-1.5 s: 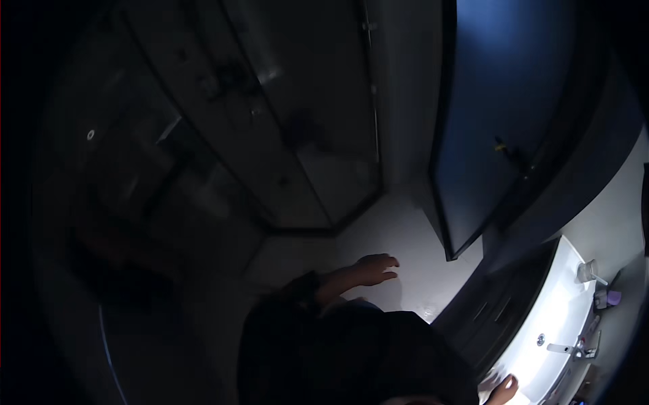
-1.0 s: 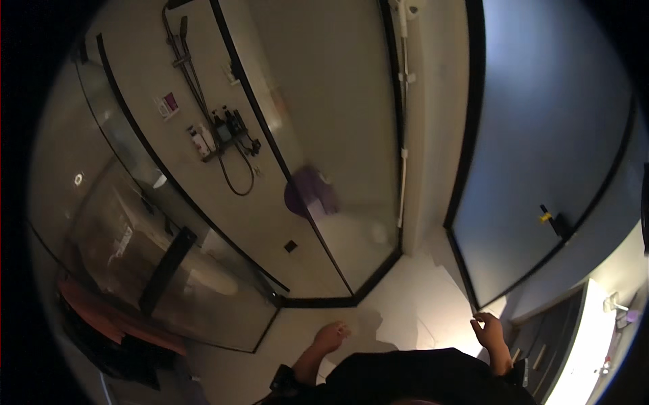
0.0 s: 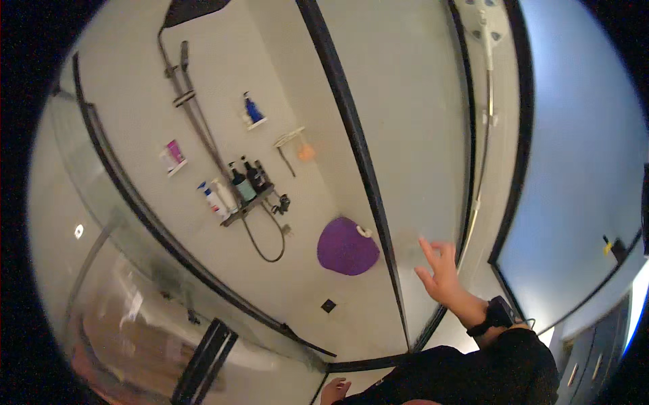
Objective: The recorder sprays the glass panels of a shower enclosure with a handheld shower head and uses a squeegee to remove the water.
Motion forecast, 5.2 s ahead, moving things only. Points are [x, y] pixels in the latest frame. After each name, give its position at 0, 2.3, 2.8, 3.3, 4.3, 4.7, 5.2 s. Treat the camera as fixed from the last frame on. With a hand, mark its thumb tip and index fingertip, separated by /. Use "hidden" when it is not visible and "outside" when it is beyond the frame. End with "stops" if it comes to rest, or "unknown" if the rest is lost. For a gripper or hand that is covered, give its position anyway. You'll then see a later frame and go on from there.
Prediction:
dark gray handheld spray wand: [262, 171] [269, 184] [268, 179] [328, 180] [492, 339] outside [461, 330]
dark coiled sprayer hose: [282, 205] [282, 205] [282, 205] [291, 198] [316, 264] [341, 295] [347, 342]
left hand: [351, 387]/[346, 381] [267, 168]/[266, 163] [263, 166]/[261, 162] [315, 168]/[319, 159] [287, 261]/[281, 244] [333, 290]/[327, 292] [329, 342]/[328, 338]

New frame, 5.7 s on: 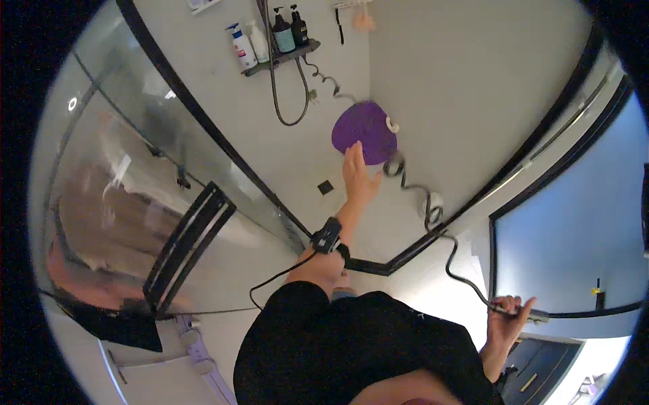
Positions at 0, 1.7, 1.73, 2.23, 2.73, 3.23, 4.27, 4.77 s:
dark gray handheld spray wand: [522, 314] [514, 332] [514, 332] [518, 262] [405, 59] [398, 232] [536, 317] [518, 380]
dark coiled sprayer hose: [396, 167] [390, 214] [388, 215] [381, 158] [315, 159] [335, 131] [381, 238] [425, 230]
left hand: [379, 169]/[358, 143] [381, 143]/[377, 120] [382, 140]/[379, 119] [375, 152]/[377, 141] [301, 152]/[304, 147] [285, 75]/[286, 79] [376, 257]/[371, 249] [319, 158]/[324, 158]
right hand: [537, 299]/[521, 309] [534, 325]/[519, 324] [534, 326]/[519, 326] [510, 250]/[500, 260] [407, 62]/[413, 55] [394, 243]/[402, 235] [533, 313]/[525, 323] [517, 359]/[511, 368]

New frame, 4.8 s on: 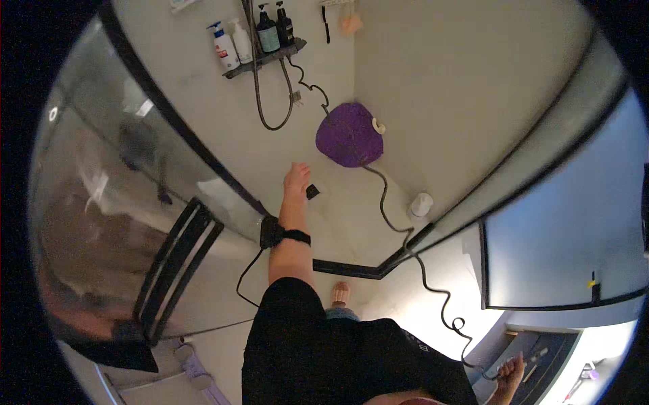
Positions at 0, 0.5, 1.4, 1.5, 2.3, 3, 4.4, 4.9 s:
dark gray handheld spray wand: [522, 364] [514, 362] [374, 169] [361, 156] [291, 86] [284, 86] [314, 142] [324, 147]
dark coiled sprayer hose: [398, 229] [316, 161] [296, 135] [293, 134] [282, 142] [281, 124] [295, 125] [267, 125]
left hand: [275, 167]/[281, 167] [274, 101]/[290, 107] [275, 105]/[272, 112] [276, 103]/[275, 110] [305, 132]/[301, 135] [261, 85]/[267, 86] [266, 105]/[272, 108] [256, 91]/[262, 95]
right hand: [517, 346]/[513, 355] [511, 352]/[504, 364] [330, 168]/[337, 169] [324, 154]/[332, 156] [278, 93]/[278, 96] [278, 95]/[281, 96] [314, 144]/[325, 126] [265, 144]/[270, 142]

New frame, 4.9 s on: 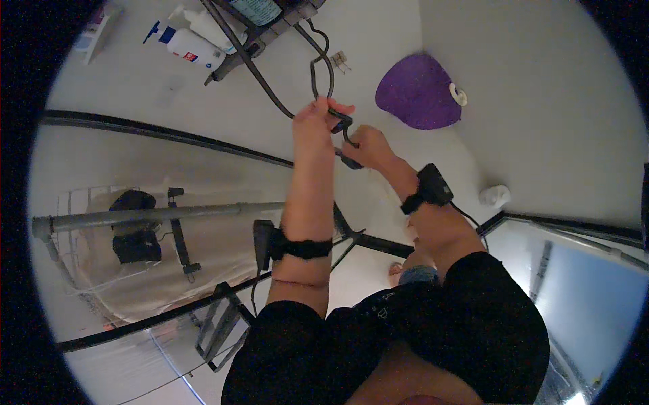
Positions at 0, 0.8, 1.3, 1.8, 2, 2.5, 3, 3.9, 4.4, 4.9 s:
dark gray handheld spray wand: [420, 190] [438, 206] [413, 237] [391, 262] [373, 275] [387, 323] [399, 363] [385, 321] [388, 333] [391, 344]
dark coiled sprayer hose: [346, 137] [408, 160] [385, 144] [380, 231] [399, 249] [393, 297] [410, 324] [395, 289] [403, 268] [413, 293]
left hand: [323, 97]/[333, 103] [346, 115]/[360, 118] [398, 151]/[402, 164] [389, 193]/[389, 193] [385, 201]/[388, 204] [368, 231]/[383, 225] [384, 262]/[397, 257] [360, 248]/[369, 252] [368, 264]/[375, 268] [404, 267]/[411, 275]
right hand: [346, 151]/[353, 145] [404, 105]/[408, 116] [379, 185]/[380, 197] [377, 229]/[385, 228] [401, 230]/[405, 229] [380, 301]/[388, 297] [412, 323]/[406, 323] [405, 269]/[428, 260] [402, 256]/[424, 243] [405, 329]/[407, 328]

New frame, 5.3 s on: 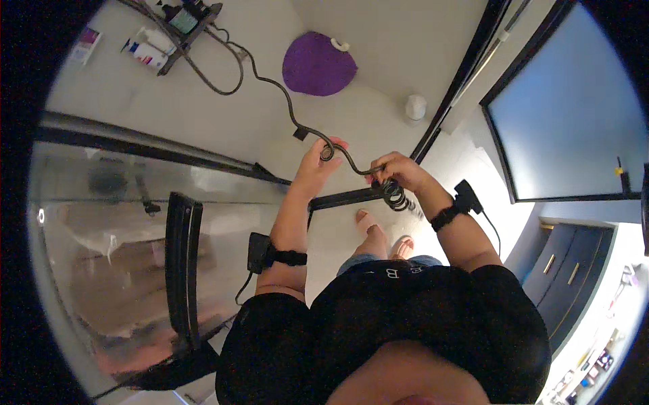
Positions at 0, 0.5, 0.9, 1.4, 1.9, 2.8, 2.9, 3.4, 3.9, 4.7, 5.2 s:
dark gray handheld spray wand: [415, 210] [335, 184] hidden hidden hidden [512, 217] [502, 204] [413, 253] [430, 220] [446, 186] [470, 187]
dark coiled sprayer hose: [360, 172] [345, 163] [358, 191] [391, 198] [402, 198] [396, 213] [405, 217] [419, 227] [409, 190] [381, 228] [385, 258]
left hand: [343, 156]/[342, 143] [326, 164]/[327, 177] [335, 167]/[348, 183] [355, 148]/[345, 154] [386, 186]/[379, 188] [399, 223]/[389, 217] [394, 234]/[389, 228] [435, 218]/[419, 207] [444, 196]/[419, 203] [354, 275]/[341, 278] [369, 255]/[352, 252]
right hand: [385, 176]/[380, 181] [355, 151]/[346, 144] [353, 187]/[346, 175] [388, 216]/[390, 213] [416, 213]/[431, 173] [433, 211]/[436, 215] [431, 209]/[433, 210] [448, 222]/[454, 195] [412, 205]/[413, 197] [430, 176]/[429, 181] [484, 171]/[485, 159]

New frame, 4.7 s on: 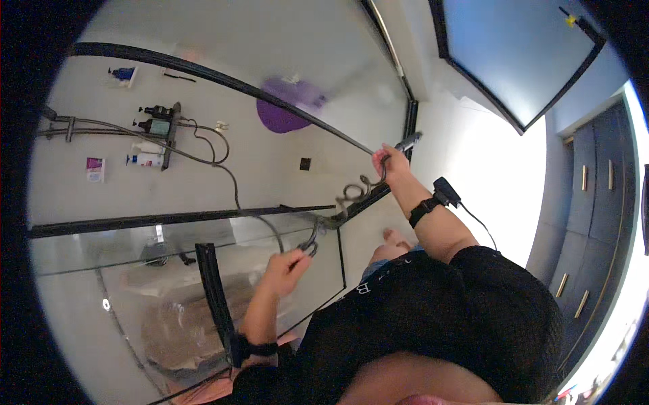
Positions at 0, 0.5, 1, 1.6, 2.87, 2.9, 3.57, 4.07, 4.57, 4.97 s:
dark gray handheld spray wand: [404, 145] [381, 135] [270, 175] hidden outside outside outside [395, 121] [442, 140] [428, 107]
dark coiled sprayer hose: [337, 213] [334, 237] [331, 235] [327, 151] [335, 135] [336, 136] [357, 156] [377, 204] [399, 193] [373, 210]
left hand: [309, 260]/[301, 266] [322, 239]/[312, 242] [333, 192]/[328, 183] [322, 162]/[303, 149] [314, 150]/[302, 135] [313, 153]/[302, 138] [333, 170]/[328, 151] [347, 211]/[349, 195] [356, 212]/[357, 197] [346, 214]/[341, 188]
right hand: [382, 144]/[384, 149] [377, 112]/[381, 100] [268, 201]/[270, 163] unknown

